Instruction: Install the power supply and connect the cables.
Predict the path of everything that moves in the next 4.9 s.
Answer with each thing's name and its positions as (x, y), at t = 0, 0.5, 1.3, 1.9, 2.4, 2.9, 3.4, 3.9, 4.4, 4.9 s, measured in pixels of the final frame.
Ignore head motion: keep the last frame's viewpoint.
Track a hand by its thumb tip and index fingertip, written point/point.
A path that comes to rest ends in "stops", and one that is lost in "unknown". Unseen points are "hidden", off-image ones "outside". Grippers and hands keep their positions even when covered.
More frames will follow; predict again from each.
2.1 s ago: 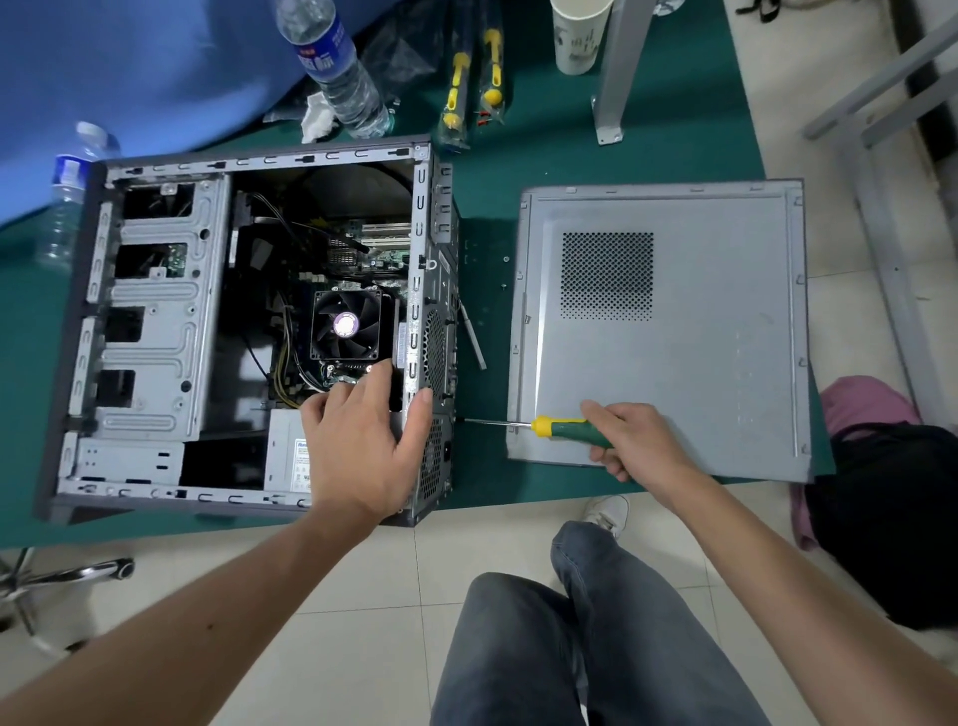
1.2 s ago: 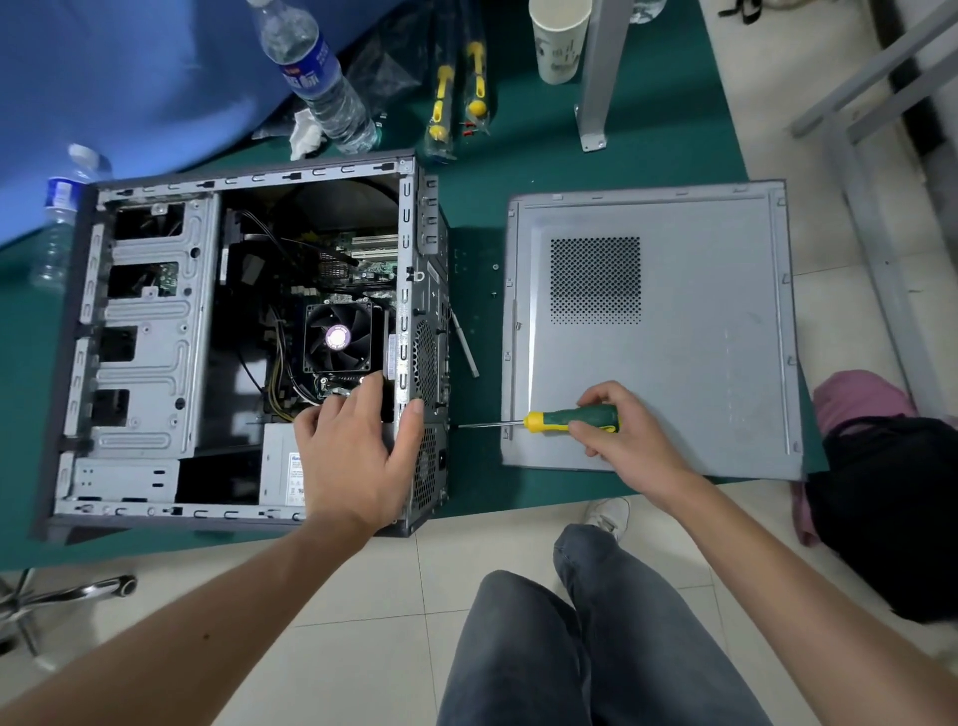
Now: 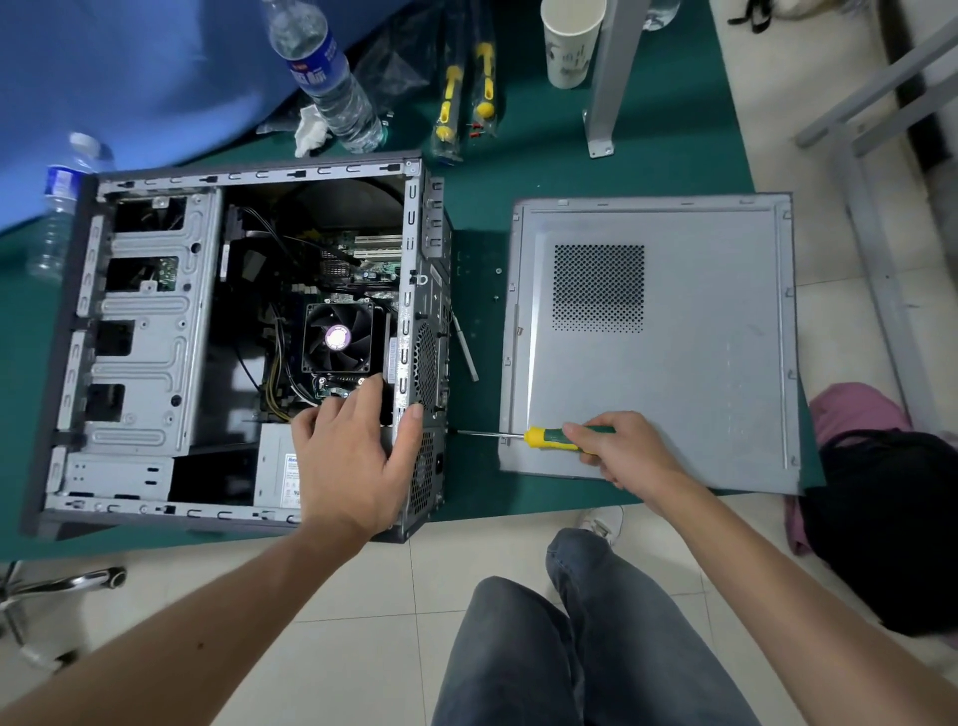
yellow and green screwdriver: (537, 437) (537, 434) (538, 439) (545, 297) (535, 306) (572, 409) (654, 546) hidden outside outside
small metal screw: hidden hidden hidden hidden hidden hidden (486, 575) outside hidden hidden
left hand: (408, 405)/(384, 425) (407, 406)/(385, 425) (407, 406)/(387, 421) (407, 406)/(387, 420) (406, 404)/(387, 412) (419, 419)/(388, 358) (475, 612)/(493, 596) outside unknown
right hand: (564, 425)/(571, 433) (566, 418)/(572, 424) (570, 426)/(569, 445) (533, 333)/(533, 327) (529, 336)/(536, 348) (499, 454)/(511, 449) (480, 584)/(497, 554) outside outside outside

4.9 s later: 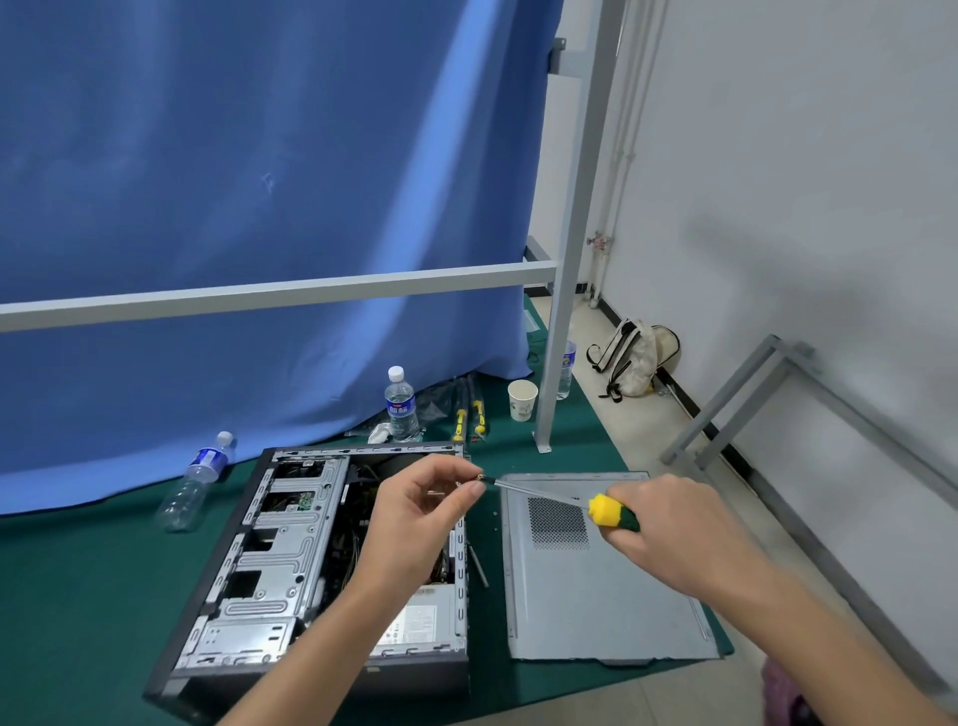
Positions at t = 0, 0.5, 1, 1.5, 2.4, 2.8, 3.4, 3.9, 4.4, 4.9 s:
yellow and green screwdriver: (600, 509) (616, 503) (606, 509) (621, 499) (571, 601) (555, 618) (545, 617) (543, 612) (540, 613) (535, 616)
small metal screw: (484, 477) (504, 480) (505, 487) (532, 487) (504, 595) (487, 613) (477, 616) (473, 613) (474, 613) hidden
left hand: (480, 486)/(479, 473) (493, 485)/(502, 478) (494, 488)/(504, 489) (522, 491)/(524, 489) (497, 594)/(508, 588) (483, 603)/(492, 608) (474, 598)/(483, 609) (469, 599)/(486, 601) (474, 593)/(488, 601) (463, 559)/(443, 536)
right hand: (597, 506)/(633, 521) (613, 504)/(650, 514) (640, 534)/(602, 501) (661, 503)/(650, 483) (603, 599)/(601, 598) (585, 619)/(582, 615) (577, 621)/(573, 616) (572, 607)/(571, 606) (567, 605)/(566, 606) (559, 596)/(563, 612)

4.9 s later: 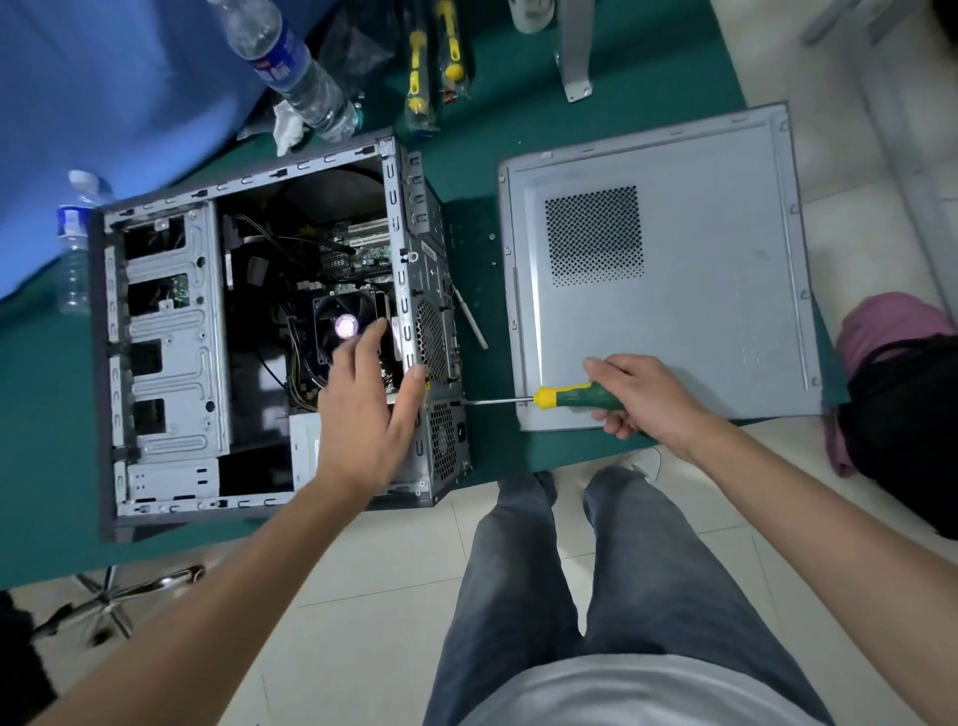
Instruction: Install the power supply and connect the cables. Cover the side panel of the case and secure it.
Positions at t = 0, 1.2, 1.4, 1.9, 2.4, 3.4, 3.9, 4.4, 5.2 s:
yellow and green screwdriver: (546, 397) (568, 376) (564, 378) (616, 392) (622, 405) (717, 131) outside hidden hidden
gray vented case side panel: (659, 272) (659, 272) (659, 272) (659, 272) (653, 281) (657, 174) (677, 36) outside (343, 55)
left hand: (416, 366)/(387, 326) (411, 362)/(377, 322) (412, 362)/(379, 322) (432, 377)/(380, 331) (427, 381)/(380, 333) (471, 219)/(465, 195) (457, 140)/(414, 126) (332, 103)/(357, 154) outside
right hand: (583, 370)/(588, 388) (604, 378)/(596, 385) (581, 427)/(571, 413) (616, 410)/(629, 423) (631, 423)/(640, 424) (717, 227)/(782, 138) outside unknown

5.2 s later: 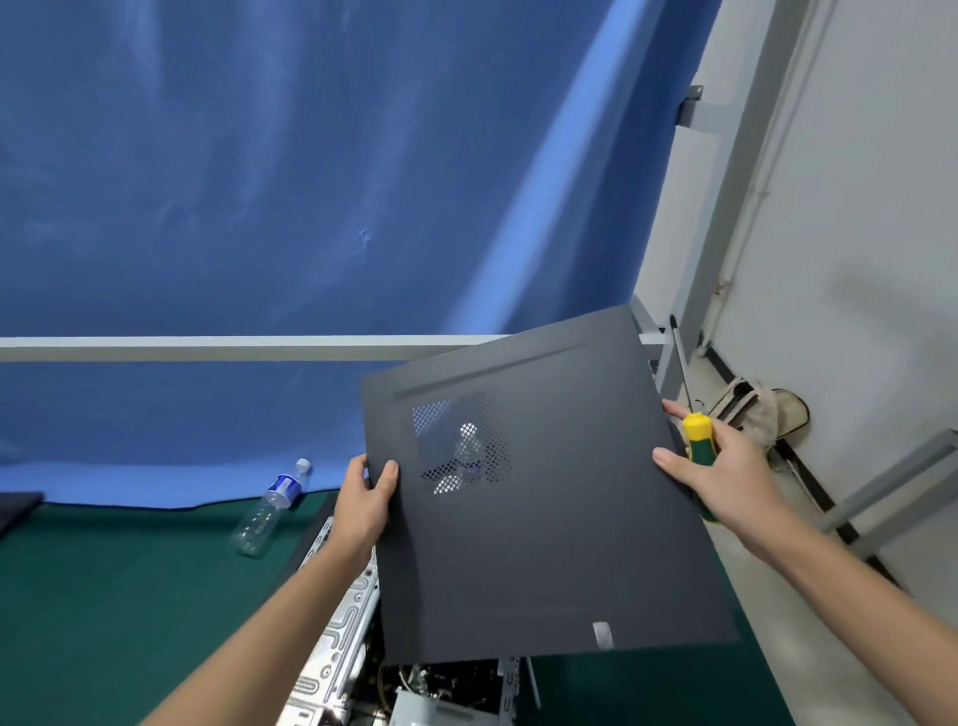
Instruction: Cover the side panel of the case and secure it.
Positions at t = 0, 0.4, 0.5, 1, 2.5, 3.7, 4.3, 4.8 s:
yellow and green screwdriver: (698, 425) (671, 488) (666, 506) (604, 571) (543, 612) (541, 620) (549, 610) (538, 616)
gray vented case side panel: (536, 494) (507, 538) (505, 557) (460, 619) (417, 645) (413, 644) (423, 632) (413, 636)
left hand: (392, 463)/(388, 462) (382, 492)/(382, 479) (382, 508)/(380, 488) (357, 546)/(338, 532) (341, 580)/(310, 565) (340, 583)/(308, 562) (347, 578)/(316, 559) (339, 580)/(304, 562)
right hand: (651, 456)/(657, 406) (631, 513)/(641, 465) (627, 527)/(636, 482) (568, 593)/(580, 558) (512, 627)/(532, 593) (512, 631)/(528, 608) (520, 620)/(536, 589) (508, 628)/(524, 594)

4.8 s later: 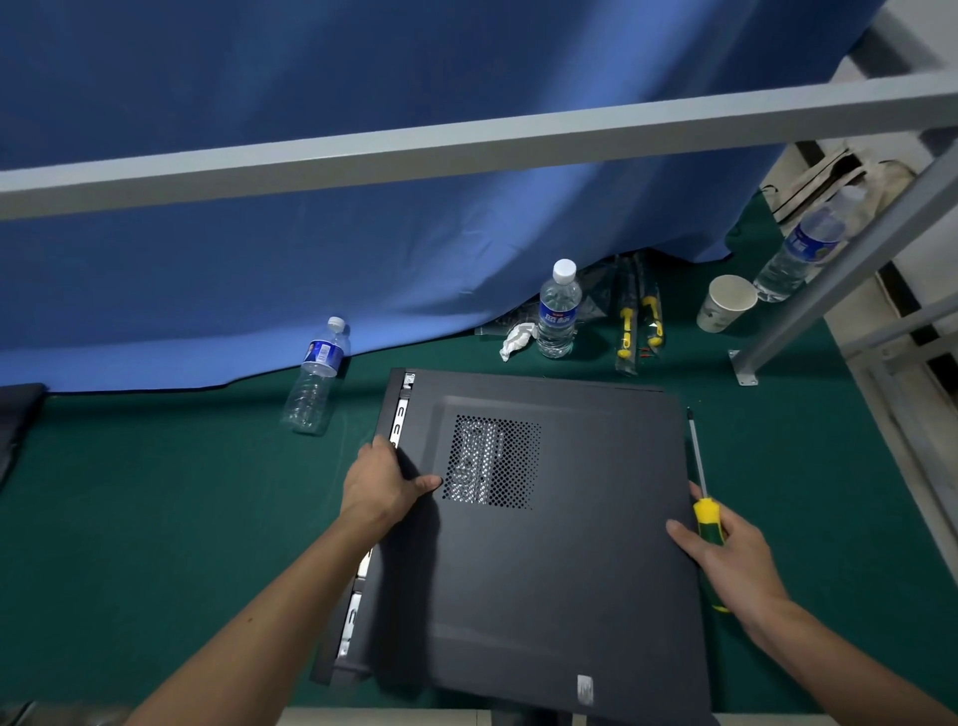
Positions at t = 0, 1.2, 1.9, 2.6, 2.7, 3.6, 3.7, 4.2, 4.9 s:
yellow and green screwdriver: (707, 510) (680, 451) (669, 488) (703, 542) (707, 552) (704, 469) (675, 434) (731, 462) (709, 481)
gray vented case side panel: (542, 530) (525, 526) (515, 519) (515, 516) (516, 516) (511, 516) (512, 517) (515, 516) (527, 514)
left hand: (438, 476)/(389, 458) (433, 460)/(378, 442) (428, 486)/(370, 477) (426, 519)/(365, 500) (427, 523)/(364, 505) (431, 521)/(362, 505) (432, 519)/(366, 504) (554, 494)/(515, 431) (612, 500)/(586, 452)
right hand: (668, 523)/(680, 482) (648, 465)/(657, 455) (637, 504)/(649, 478) (673, 578)/(675, 579) (679, 589)/(677, 592) (669, 488)/(668, 468) (654, 465)/(657, 447) (708, 484)/(709, 488) (687, 494)/(690, 500)

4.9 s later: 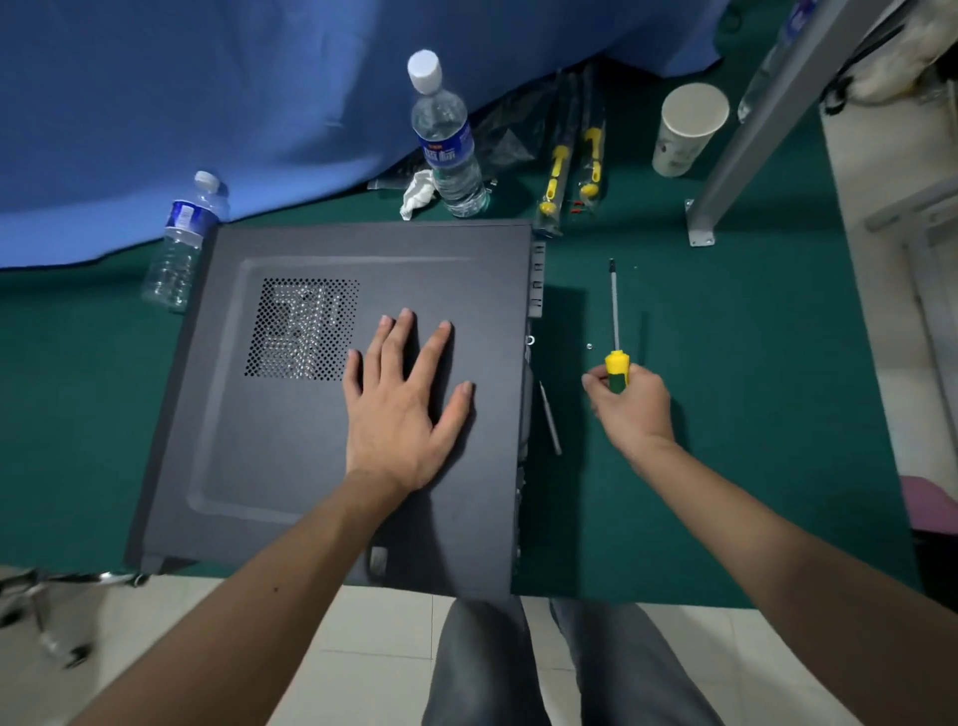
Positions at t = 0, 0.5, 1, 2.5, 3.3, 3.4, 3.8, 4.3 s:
yellow and green screwdriver: (617, 362) (643, 431) (630, 497) (681, 533) (681, 532) (686, 533) (710, 481) (667, 512)
small metal screw: (587, 374) (570, 453) (572, 519) (551, 492) (545, 503) (541, 494) (555, 455) (532, 475)
left hand: (461, 382)/(441, 325) (520, 436)/(517, 415) (569, 538)/(571, 518) (546, 511)/(552, 500) (537, 507)/(539, 510) (538, 499)/(540, 496) (553, 458)/(555, 453) (530, 470)/(536, 478)
right hand: (588, 378)/(592, 384) (574, 460)/(578, 452) (570, 549)/(577, 531) (675, 533)/(715, 563) (694, 557)/(658, 502) (693, 568)/(678, 511) (773, 496)/(762, 464) (719, 532)/(708, 504)

